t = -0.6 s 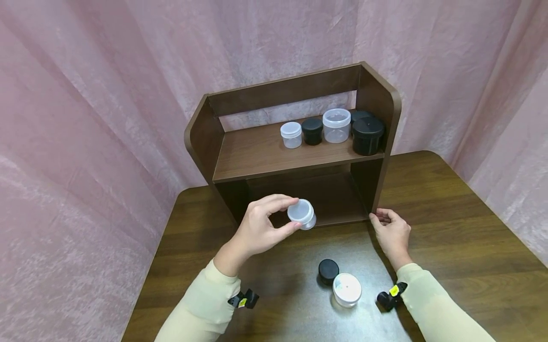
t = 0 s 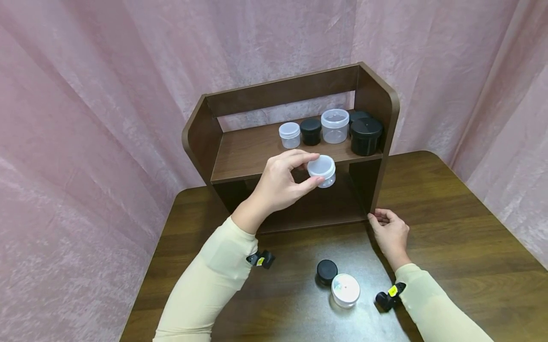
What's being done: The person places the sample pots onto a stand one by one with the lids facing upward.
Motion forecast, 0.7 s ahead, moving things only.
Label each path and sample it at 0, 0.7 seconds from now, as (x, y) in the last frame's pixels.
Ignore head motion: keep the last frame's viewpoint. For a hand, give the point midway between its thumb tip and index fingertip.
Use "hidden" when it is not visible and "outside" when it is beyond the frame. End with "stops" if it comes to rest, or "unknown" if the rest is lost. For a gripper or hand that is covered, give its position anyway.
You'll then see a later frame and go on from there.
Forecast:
small translucent white pot: (322, 171) (335, 145)
left hand: (318, 169) (332, 142)

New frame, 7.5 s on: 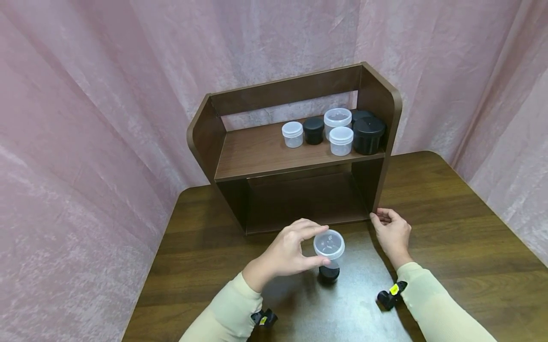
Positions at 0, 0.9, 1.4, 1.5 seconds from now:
large clear plastic pot: (330, 248) (307, 168) (310, 151) (311, 149)
left hand: (326, 245) (303, 162) (306, 144) (306, 143)

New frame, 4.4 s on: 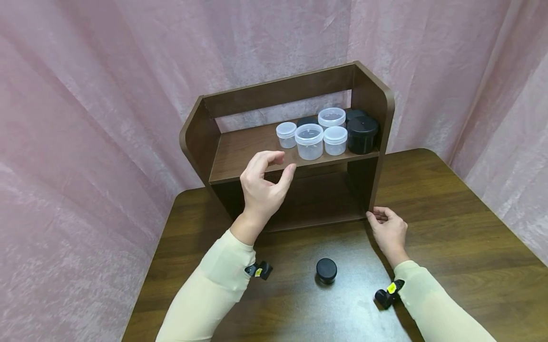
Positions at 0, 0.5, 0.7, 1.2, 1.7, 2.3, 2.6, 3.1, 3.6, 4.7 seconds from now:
small black pot: (326, 271) (326, 271) (326, 271) (326, 271) (326, 271) (324, 271) (324, 271) (318, 268) (308, 254) (275, 174)
left hand: (286, 161) (292, 208) (297, 227) (312, 257) (323, 270) (327, 269) (326, 269) (319, 265) (308, 253) (273, 174)

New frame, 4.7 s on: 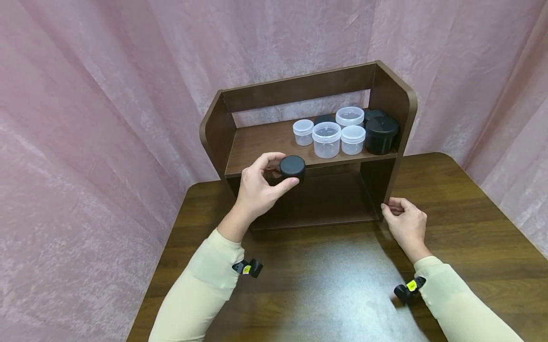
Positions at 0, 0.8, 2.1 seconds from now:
small black pot: (293, 170) (301, 144) (302, 145)
left hand: (290, 170) (296, 143) (296, 143)

